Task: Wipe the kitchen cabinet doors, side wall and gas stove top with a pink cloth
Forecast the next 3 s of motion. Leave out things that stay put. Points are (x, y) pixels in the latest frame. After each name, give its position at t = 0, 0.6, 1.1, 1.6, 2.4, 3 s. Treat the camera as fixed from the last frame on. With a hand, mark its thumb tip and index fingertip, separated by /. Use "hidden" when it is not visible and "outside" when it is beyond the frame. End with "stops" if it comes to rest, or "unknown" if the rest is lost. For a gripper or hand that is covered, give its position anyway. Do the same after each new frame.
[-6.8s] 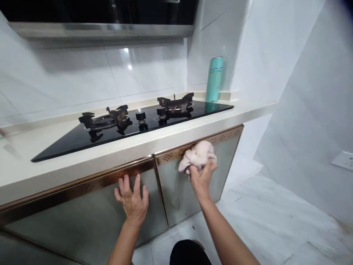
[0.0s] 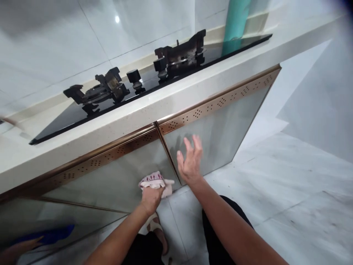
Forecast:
pink cloth: (155, 183) (157, 184) (104, 162) (146, 192) (142, 190) (70, 186)
left hand: (163, 187)/(163, 185) (170, 187)/(168, 184) (124, 165)/(115, 162) (150, 197)/(155, 192) (137, 190)/(136, 184) (69, 188)/(48, 190)
right hand: (179, 152)/(183, 139) (179, 139)/(189, 125) stops

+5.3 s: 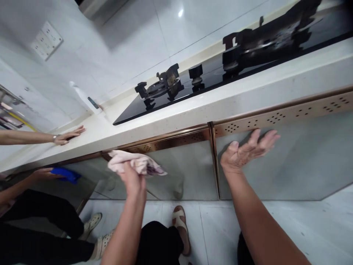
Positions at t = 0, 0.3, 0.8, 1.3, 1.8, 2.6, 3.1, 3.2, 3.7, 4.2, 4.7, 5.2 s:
pink cloth: (136, 163) (129, 150) (211, 172) (188, 181) (202, 145) (248, 132) (239, 138) (237, 139) (343, 118) (273, 135) (175, 150) (134, 159)
left hand: (131, 159)/(125, 157) (138, 149)/(121, 150) (209, 168)/(208, 161) (184, 163)/(194, 165) (151, 154)/(149, 145) (157, 155)/(145, 144) (160, 154)/(147, 144) (161, 155)/(148, 145) (162, 155)/(148, 146) (163, 156)/(152, 146) (150, 163)/(144, 155) (129, 170)/(132, 167)
right hand: (236, 144)/(258, 130) (235, 144)/(257, 130) (233, 143)/(254, 130) (186, 192)/(190, 168) (194, 152)/(200, 136) (248, 138)/(242, 128) unknown

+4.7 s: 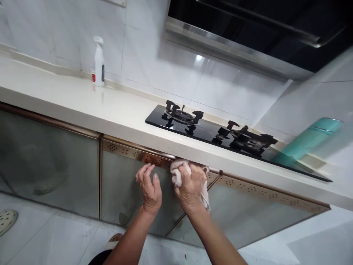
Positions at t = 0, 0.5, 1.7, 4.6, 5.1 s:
pink cloth: (188, 177) (137, 163) (180, 216) (151, 165) (202, 181)
left hand: (153, 176)/(152, 166) (115, 171)/(118, 168) (176, 201)/(170, 188) (158, 175)/(158, 167) (201, 185)/(206, 184)
right hand: (178, 179)/(178, 168) (118, 170)/(117, 164) unknown

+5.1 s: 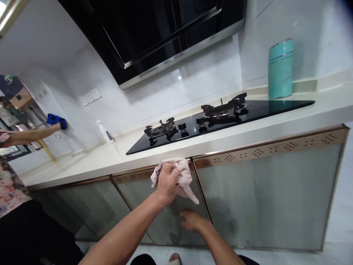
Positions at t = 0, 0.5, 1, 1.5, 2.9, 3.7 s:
pink cloth: (175, 175) (147, 161) (175, 152) (167, 160) (144, 164) (211, 147)
left hand: (176, 179)/(180, 176) (148, 149)/(147, 140) (189, 145)/(183, 139) (178, 151)/(178, 142) (149, 162)/(138, 154) (172, 141)/(173, 135)
right hand: (184, 225)/(179, 220) (182, 229)/(178, 224) (172, 217)/(168, 218) (172, 148)/(171, 139) (146, 152)/(147, 152) (190, 139)/(191, 132)

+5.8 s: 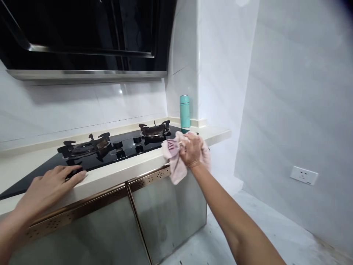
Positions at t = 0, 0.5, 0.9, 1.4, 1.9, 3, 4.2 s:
pink cloth: (185, 154) (212, 139) (178, 153) (127, 173) (134, 142) (138, 164) (132, 164)
right hand: (179, 145)/(178, 142) (211, 127)/(218, 127) (173, 144)/(176, 142) (113, 163)/(117, 158) (126, 124)/(127, 119) (131, 156)/(128, 152) (116, 138)/(119, 137)

